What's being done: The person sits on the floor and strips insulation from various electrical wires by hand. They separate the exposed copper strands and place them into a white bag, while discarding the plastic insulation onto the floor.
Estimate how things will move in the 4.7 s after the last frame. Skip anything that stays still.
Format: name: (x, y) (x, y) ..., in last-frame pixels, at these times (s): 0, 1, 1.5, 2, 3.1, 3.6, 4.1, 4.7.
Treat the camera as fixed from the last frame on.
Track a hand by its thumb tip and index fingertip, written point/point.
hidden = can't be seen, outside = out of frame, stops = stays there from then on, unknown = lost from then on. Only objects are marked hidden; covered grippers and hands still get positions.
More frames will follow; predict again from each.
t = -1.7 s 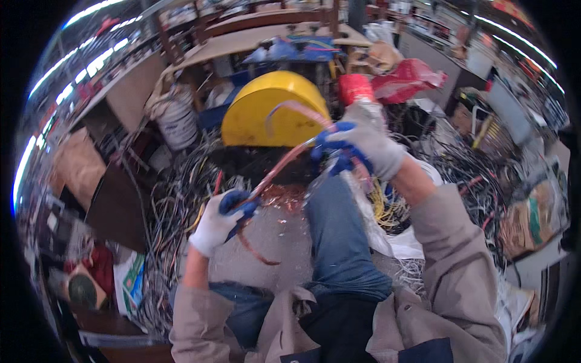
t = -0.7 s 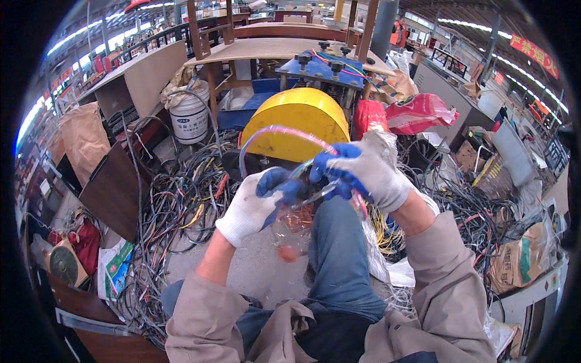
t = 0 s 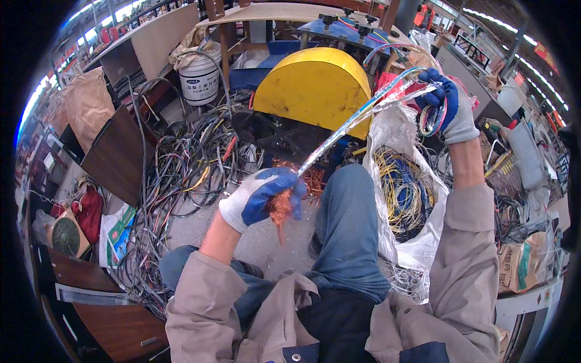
bundle of multicolored wires: (419, 77) (480, 105) (370, 135) (331, 135) (456, 93) (367, 77) (239, 144) (220, 172)
copper braided shielding: (281, 204) (258, 182) (267, 175) (246, 179) (298, 170) hidden hidden hidden
silvery foil cable wrap: (372, 111) (372, 74) (249, 92) (295, 152) (401, 116) (295, 117) (213, 175) hidden
left hand: (287, 175)/(301, 183) (257, 150)/(278, 161) (269, 147)/(292, 171) (245, 153)/(269, 163) (295, 186)/(297, 188) (243, 235)/(276, 225) (168, 179)/(202, 170) (180, 163)/(194, 157)
right hand: (436, 75)/(422, 72) (492, 103)/(486, 97) (357, 135)/(342, 129) (316, 144)/(308, 146) (469, 107)/(456, 107) (340, 127)/(329, 115) (242, 178)/(238, 171) (253, 199)/(251, 196)

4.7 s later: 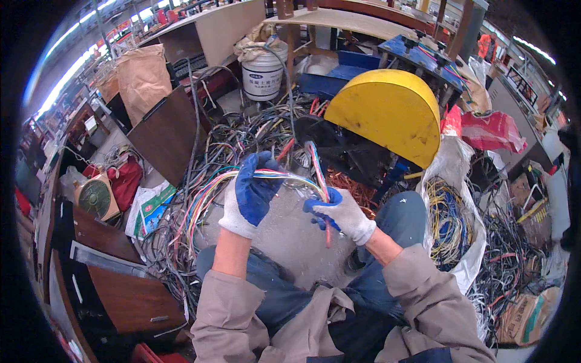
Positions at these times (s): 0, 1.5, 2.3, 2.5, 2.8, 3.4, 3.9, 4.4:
bundle of multicolored wires: (286, 176) (524, 257) (488, 180) (442, 80) (507, 95) (494, 125) (478, 136) (476, 145)
silvery foil cable wrap: hidden (465, 316) (490, 312) hidden hidden hidden hidden hidden
left hand: (245, 159)/(261, 155) (524, 276)/(525, 274) (474, 62)/(478, 68) (424, 7)/(428, 13) (505, 71)/(510, 82) (494, 141)/(491, 132) (487, 164)/(487, 146) (489, 160)/(492, 157)
right hand: (313, 208)/(311, 205) (484, 342)/(474, 348) (485, 326)/(491, 322) (469, 357)/(471, 359) (499, 295)/(510, 288) (522, 188)/(506, 183) (504, 182)/(499, 171) (518, 180)/(490, 176)

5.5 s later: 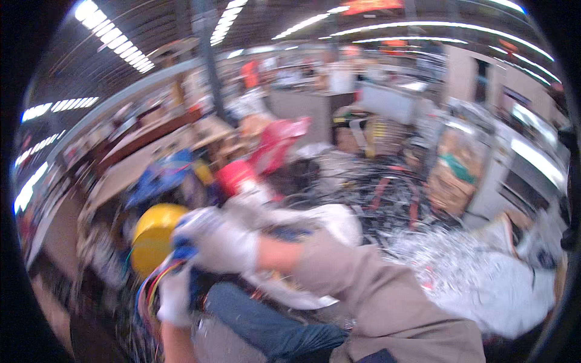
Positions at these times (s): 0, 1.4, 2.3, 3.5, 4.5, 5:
bundle of multicolored wires: (163, 268) (191, 255) (212, 227) hidden hidden hidden
gray cable sheath: hidden hidden hidden hidden (161, 321) (179, 317)
left hand: (190, 259)/(190, 250) (154, 259)/(161, 252) (192, 202)/(204, 202) (230, 284)/(228, 271) (173, 337)/(172, 341) (188, 323)/(188, 327)
right hand: (184, 253)/(186, 246) (510, 147)/(512, 155) (275, 246)/(270, 245) (295, 238)/(288, 235) (198, 329)/(194, 323) (207, 330)/(206, 325)

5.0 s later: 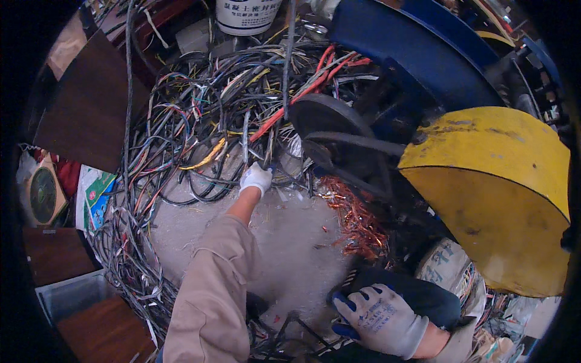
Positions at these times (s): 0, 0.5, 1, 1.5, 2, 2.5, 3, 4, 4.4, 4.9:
gray cable sheath: (270, 150) (266, 193) (323, 307) (273, 360) outside outside outside (194, 278) (238, 280) (170, 282)
bunch of yellow and blue wires: hidden hidden (326, 300) (293, 343) (270, 345) (292, 339) (285, 343) outside outside hidden
white cable wrapping strip: hidden hidden hidden hidden hidden hidden hidden (179, 263) (149, 234) (87, 239)
left hand: (271, 168)/(263, 167) (265, 200)/(267, 206) (338, 338)/(339, 332) (256, 349)/(263, 325) outside/(270, 350) outside/(287, 356) outside/(269, 351) (208, 277)/(218, 274) (160, 232)/(167, 251) (93, 235)/(101, 237)
right hand: (339, 325)/(339, 301) (336, 304)/(345, 282) (316, 268)/(296, 270) outside outside (327, 358)/(313, 350) outside outside unknown

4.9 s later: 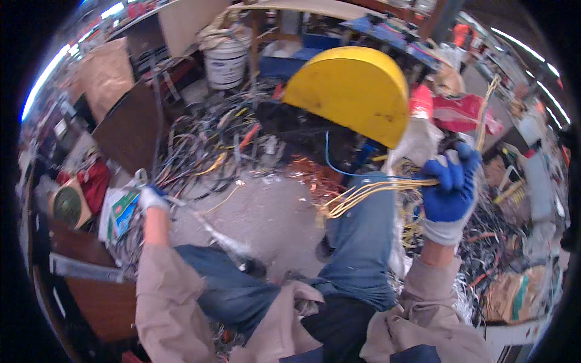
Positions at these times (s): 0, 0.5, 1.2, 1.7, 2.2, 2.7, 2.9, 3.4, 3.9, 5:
gray cable sheath: (191, 214) (184, 219) (201, 179) (212, 190) (216, 190) (227, 186) (220, 183) (208, 177) (201, 175) (206, 198)
bunch of yellow and blue wires: (422, 183) (486, 169) (418, 196) hidden hidden hidden hidden hidden hidden hidden
single yellow wire: (218, 203) hidden hidden (291, 258) (260, 219) (269, 220) (274, 215) (257, 212) (255, 203) (271, 214)
white cable wrapping strip: (142, 177) (142, 171) (176, 147) (158, 153) (156, 158) (161, 138) (165, 134) (157, 141) (160, 126) (182, 147)
left hand: (147, 175)/(152, 177) (152, 171)/(152, 178) (193, 149)/(203, 147) (173, 150)/(176, 151) (169, 155)/(173, 153) (200, 161)/(214, 155) (194, 161)/(208, 156) (195, 163)/(203, 163) (198, 160)/(204, 159) (176, 158)/(193, 157)
right hand: (476, 152)/(466, 155) (518, 154)/(501, 140) (417, 174)/(427, 157) (272, 244)/(268, 222) (275, 242)/(283, 224) (284, 236)/(278, 231) (291, 234)/(288, 227) (255, 233)/(273, 221) (274, 219)/(271, 207) (315, 234)/(315, 228)

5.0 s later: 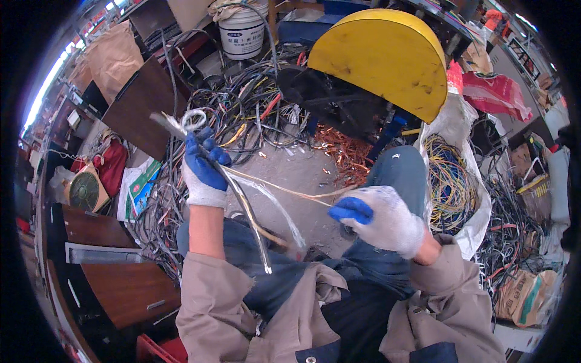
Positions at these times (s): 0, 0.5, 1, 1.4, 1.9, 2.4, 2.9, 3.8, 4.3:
gray cable sheath: (222, 174) (196, 171) (207, 176) (219, 168) (216, 173) (212, 180) (214, 183) (271, 118) (236, 141)
single yellow wire: (295, 192) (438, 211) hidden hidden hidden hidden hidden hidden hidden
single yellow wire: (254, 225) (217, 201) (220, 210) (246, 218) (256, 208) (461, 164) (508, 149) hidden hidden
white cable wrapping strip: (194, 121) (179, 125) (167, 129) (177, 124) (158, 145) (166, 139) (173, 134) (286, 130) hidden
left hand: (188, 133)/(207, 130) (168, 135)/(175, 133) (186, 128)/(188, 131) (194, 124)/(198, 122) (177, 134)/(183, 138) (180, 138)/(185, 135) (189, 134)/(194, 133) (306, 193)/(307, 182) (233, 145)/(240, 135)
right hand: (344, 216)/(344, 210) (520, 206)/(511, 205) (553, 186)/(550, 175) (438, 185)/(439, 167) (291, 241)/(293, 231) (543, 217)/(526, 220) (554, 183)/(549, 174) (287, 174)/(290, 157) (272, 194)/(276, 180)

